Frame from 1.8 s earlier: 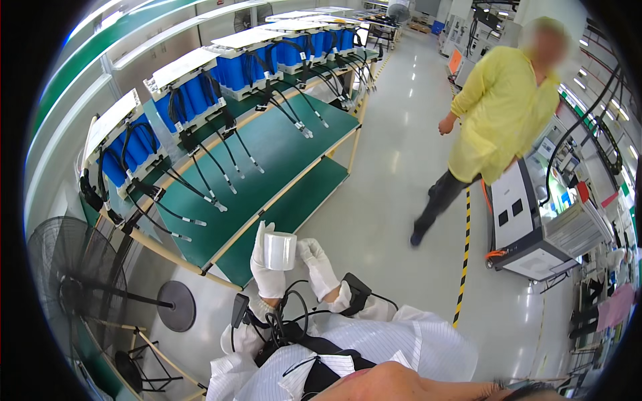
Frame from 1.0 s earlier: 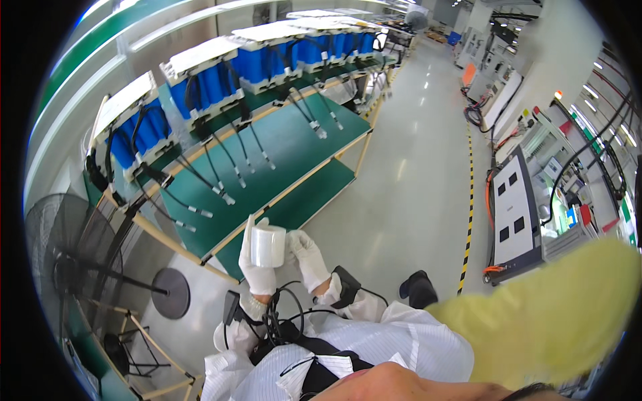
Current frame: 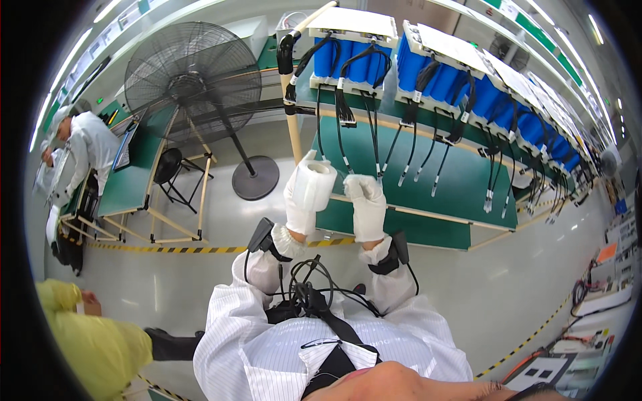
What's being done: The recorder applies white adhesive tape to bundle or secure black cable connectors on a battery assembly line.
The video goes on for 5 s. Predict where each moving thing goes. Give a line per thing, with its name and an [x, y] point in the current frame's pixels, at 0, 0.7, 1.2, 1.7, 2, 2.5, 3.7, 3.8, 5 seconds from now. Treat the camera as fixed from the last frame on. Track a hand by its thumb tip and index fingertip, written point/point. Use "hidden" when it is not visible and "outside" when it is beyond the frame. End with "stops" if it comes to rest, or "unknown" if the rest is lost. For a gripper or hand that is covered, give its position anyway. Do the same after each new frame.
roll of translucent white tape: [316, 185] [315, 141] [306, 136] [311, 136] [317, 114] [339, 146] [322, 148] stops
black cable connector bundle: [344, 108] [344, 108] [344, 108] [334, 97] [339, 98] [347, 93] [316, 90] [316, 91] [311, 97]
left hand: [308, 175]/[313, 155] [317, 146]/[318, 135] [315, 141]/[314, 129] [314, 135]/[316, 123] [329, 129]/[330, 114] [338, 151]/[342, 156] [322, 99]/[318, 97] [321, 98]/[318, 94] [313, 152]/[310, 133]
right hand: [351, 185]/[348, 184] [357, 122]/[352, 122] [336, 114]/[342, 105] [334, 119]/[330, 116] [338, 120]/[333, 120] [347, 114]/[340, 112] [320, 114]/[318, 117] [319, 114]/[318, 118] [308, 112]/[306, 110]

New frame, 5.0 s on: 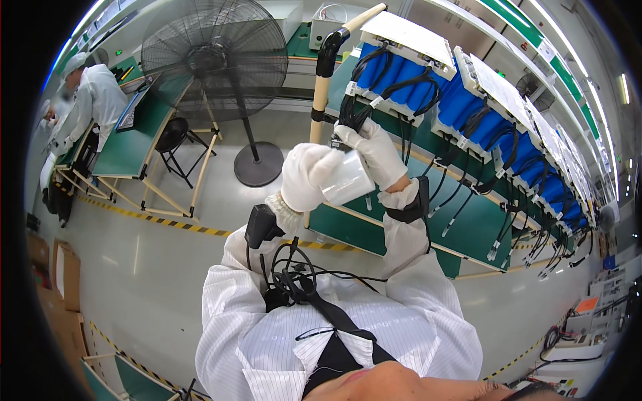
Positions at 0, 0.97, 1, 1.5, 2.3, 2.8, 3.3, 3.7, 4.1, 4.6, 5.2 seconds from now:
roll of translucent white tape: [346, 178] [336, 162] [337, 166] [354, 180] [336, 128] [339, 119] [349, 120] [388, 144] [373, 135] [329, 127] [348, 132]
black cable connector bundle: [352, 118] [360, 117] [360, 119] [364, 121] [366, 118] [363, 116] [368, 118] [365, 124] [367, 104] [360, 133] [359, 134]
left hand: [336, 174]/[339, 156] [337, 163]/[340, 140] [336, 171]/[342, 148] [330, 171]/[333, 159] [347, 132]/[346, 122] [349, 151]/[355, 161] [352, 147]/[350, 120] [346, 145]/[353, 124] [350, 156]/[349, 125] [338, 147]/[359, 138] [337, 152]/[336, 146]
right hand: [340, 128]/[336, 125] [350, 131]/[344, 125] [350, 131]/[344, 124] [354, 136]/[349, 135] [356, 137]/[352, 128] [361, 129]/[342, 101] [368, 133]/[357, 111] [373, 149]/[401, 127] [330, 150]/[373, 111] [368, 106]/[329, 92] [377, 128]/[343, 118]

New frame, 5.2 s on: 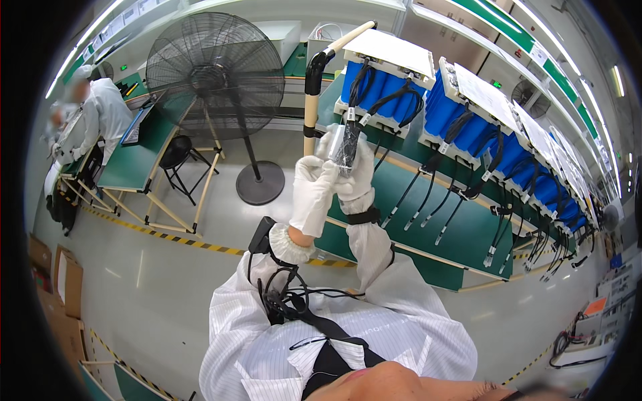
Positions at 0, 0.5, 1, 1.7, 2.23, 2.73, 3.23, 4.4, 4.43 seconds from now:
roll of translucent white tape: [338, 145] [374, 158] [317, 149] [352, 163] [374, 189] [373, 193] [381, 193] [363, 214] [375, 207]
black cable connector bundle: [348, 146] [348, 138] [348, 139] [364, 148] [356, 139] [359, 145] stops
left hand: [328, 164]/[327, 159] [336, 167]/[332, 141] [324, 168]/[337, 157] [311, 162]/[329, 177] [368, 154]/[378, 159] [372, 159]/[377, 151] [374, 164]/[376, 167] [373, 165]/[370, 161] [372, 168]/[368, 163]
right hand: [365, 140]/[333, 132] [349, 171]/[410, 132] [371, 133]/[359, 114] [378, 157]/[352, 141] [367, 187]/[403, 162] [372, 180]/[394, 174] [376, 187]/[403, 180] [394, 193]/[384, 181] [395, 195]/[385, 182]

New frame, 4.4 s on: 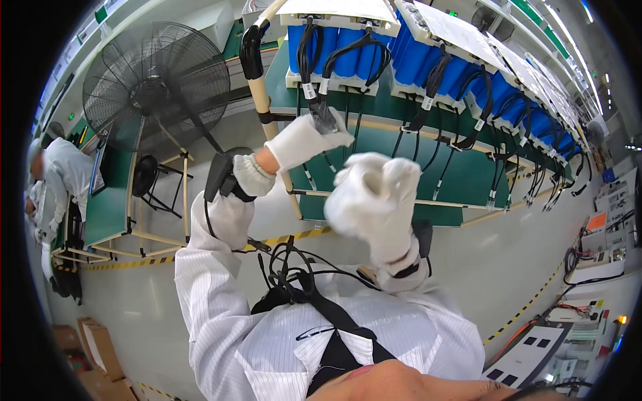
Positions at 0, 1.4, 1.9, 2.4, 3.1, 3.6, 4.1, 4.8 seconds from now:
roll of translucent white tape: [361, 195] [377, 208] [391, 194] [429, 206] [422, 204] [406, 202] [409, 200] [393, 198]
black cable connector bundle: [322, 116] [315, 109] [309, 123] stops
left hand: [344, 141]/[339, 136] [320, 137]/[327, 106] [274, 168]/[275, 143] [389, 227]/[387, 213] [426, 204]/[412, 171] [407, 202]/[398, 170] [413, 201]/[404, 166] [403, 190]/[396, 165]
right hand: [381, 176]/[365, 162] [387, 199]/[396, 186] [419, 177]/[398, 168] [451, 188]/[432, 181] [438, 214]/[454, 196] [430, 217]/[438, 211] [425, 226]/[444, 203] [441, 210]/[438, 190]

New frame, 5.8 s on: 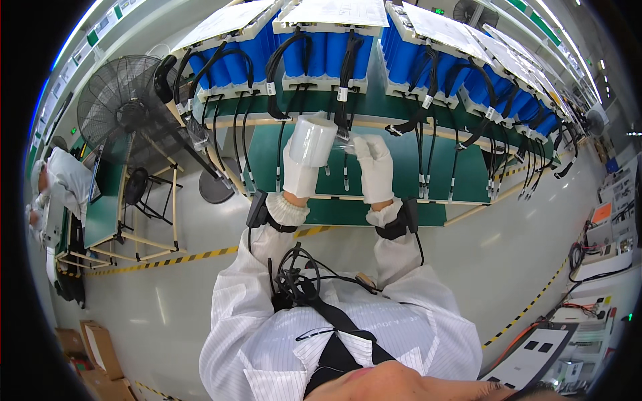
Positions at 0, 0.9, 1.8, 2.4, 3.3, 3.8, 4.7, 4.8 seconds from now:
roll of translucent white tape: [312, 141] [307, 142] [313, 157] [314, 155] [296, 157] [265, 134] [303, 159] [304, 160]
black cable connector bundle: [342, 118] [341, 115] [319, 110] [301, 118] [290, 100] [295, 95] [303, 102] [303, 103]
left hand: [309, 138]/[315, 125] [309, 137]/[314, 124] [256, 121]/[258, 117] [301, 109]/[290, 107] [284, 161]/[291, 144] [261, 133]/[254, 122] [284, 167]/[296, 153] [286, 165]/[295, 153]
right hand: [357, 143]/[352, 143] [339, 140]/[336, 133] [311, 124]/[312, 124] [316, 125]/[312, 130] [282, 114]/[282, 121] [285, 114]/[282, 109] [293, 120]/[292, 116] [293, 120]/[292, 116]

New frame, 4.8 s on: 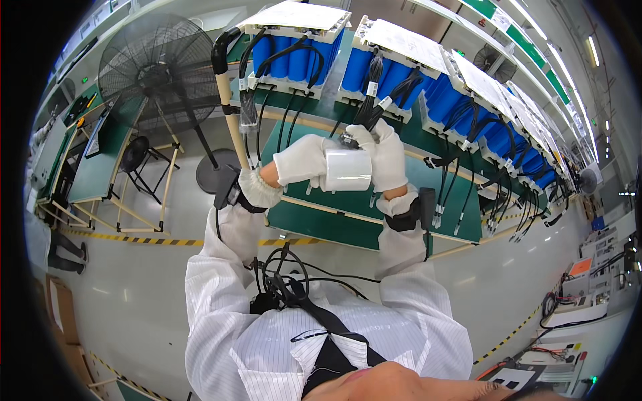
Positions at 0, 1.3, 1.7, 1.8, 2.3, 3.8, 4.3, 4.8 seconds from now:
roll of translucent white tape: [348, 169] [364, 116] [380, 136] [388, 141] [395, 149] [355, 123] [394, 141] [406, 147]
black cable connector bundle: [366, 117] [380, 118] [367, 121] [372, 120] [371, 121] [375, 136] [371, 127] [373, 128]
left hand: [330, 170]/[340, 161] [357, 138]/[357, 115] [352, 133]/[357, 119] [355, 139]/[360, 117] [352, 135]/[360, 118] [355, 152]/[370, 151] [360, 154]/[352, 124] [367, 155]/[367, 117]
right hand: [353, 130]/[350, 127] [357, 129]/[377, 107] [386, 136]/[395, 121] [380, 141]/[402, 128] [378, 155]/[417, 138] [381, 122]/[348, 101] [391, 155]/[411, 128] [390, 157]/[421, 135]

